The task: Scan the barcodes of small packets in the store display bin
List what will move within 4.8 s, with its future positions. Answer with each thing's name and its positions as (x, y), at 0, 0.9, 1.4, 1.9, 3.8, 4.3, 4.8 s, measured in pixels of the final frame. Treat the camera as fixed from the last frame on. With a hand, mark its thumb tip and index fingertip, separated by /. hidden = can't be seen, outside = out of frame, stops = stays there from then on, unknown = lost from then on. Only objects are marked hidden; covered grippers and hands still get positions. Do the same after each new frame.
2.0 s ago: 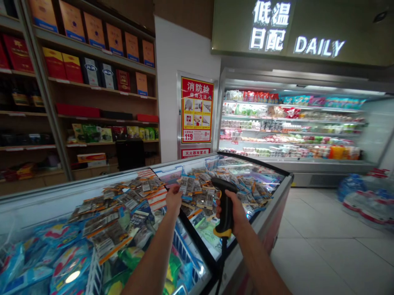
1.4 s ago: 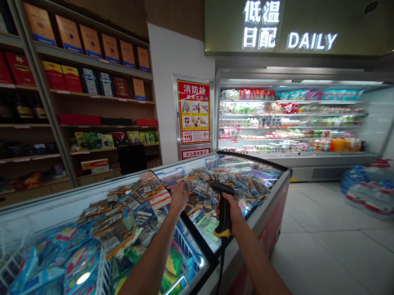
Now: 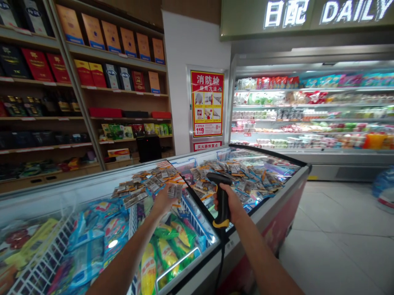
black and yellow barcode scanner: (222, 198) (232, 193) (240, 192) (230, 193) (234, 196) (242, 195) (236, 195)
small clear snack packet with orange trim: (175, 191) (191, 173) (209, 169) hidden hidden hidden hidden
small clear packet of dark snacks: hidden hidden hidden hidden (192, 169) (205, 176) (196, 170)
left hand: (176, 198)/(173, 185) (193, 180)/(188, 169) (206, 171)/(208, 165) (184, 179)/(184, 171) (190, 166)/(188, 166) (200, 168)/(200, 164) (204, 171)/(204, 167)
right hand: (220, 183)/(216, 189) (230, 179)/(225, 184) (238, 179)/(234, 184) (229, 180)/(225, 186) (231, 181)/(227, 187) (240, 180)/(236, 186) (233, 181)/(230, 186)

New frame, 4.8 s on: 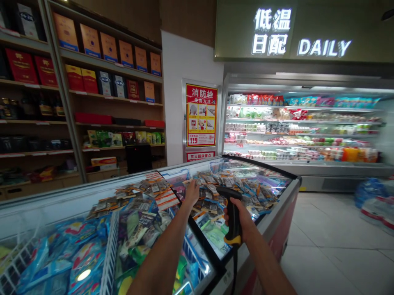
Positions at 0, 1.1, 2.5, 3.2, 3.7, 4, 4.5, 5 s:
black and yellow barcode scanner: (233, 214) (206, 212) (208, 211) (207, 212) (210, 210) stops
small clear snack packet with blue trim: hidden (153, 194) (180, 191) (181, 191) (175, 188) (176, 198) (173, 200) (173, 194)
left hand: (197, 185)/(198, 180) (151, 198)/(148, 190) (175, 191)/(173, 184) (175, 186)/(172, 182) (168, 186)/(167, 182) (167, 187)/(169, 185) (167, 188)/(168, 188) unknown
right hand: (229, 198)/(225, 203) (204, 197)/(199, 202) (208, 195)/(201, 201) (206, 196)/(200, 202) (209, 195)/(203, 200) stops

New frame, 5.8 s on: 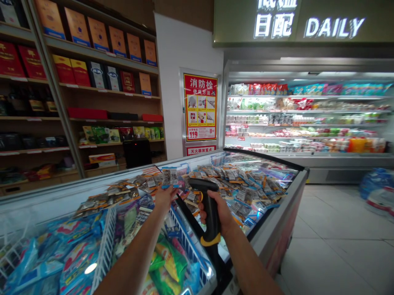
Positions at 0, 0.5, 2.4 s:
black and yellow barcode scanner: (210, 210) (224, 198) (220, 196)
right hand: (208, 191)/(199, 198) (225, 185)/(219, 189) (223, 185)/(216, 187)

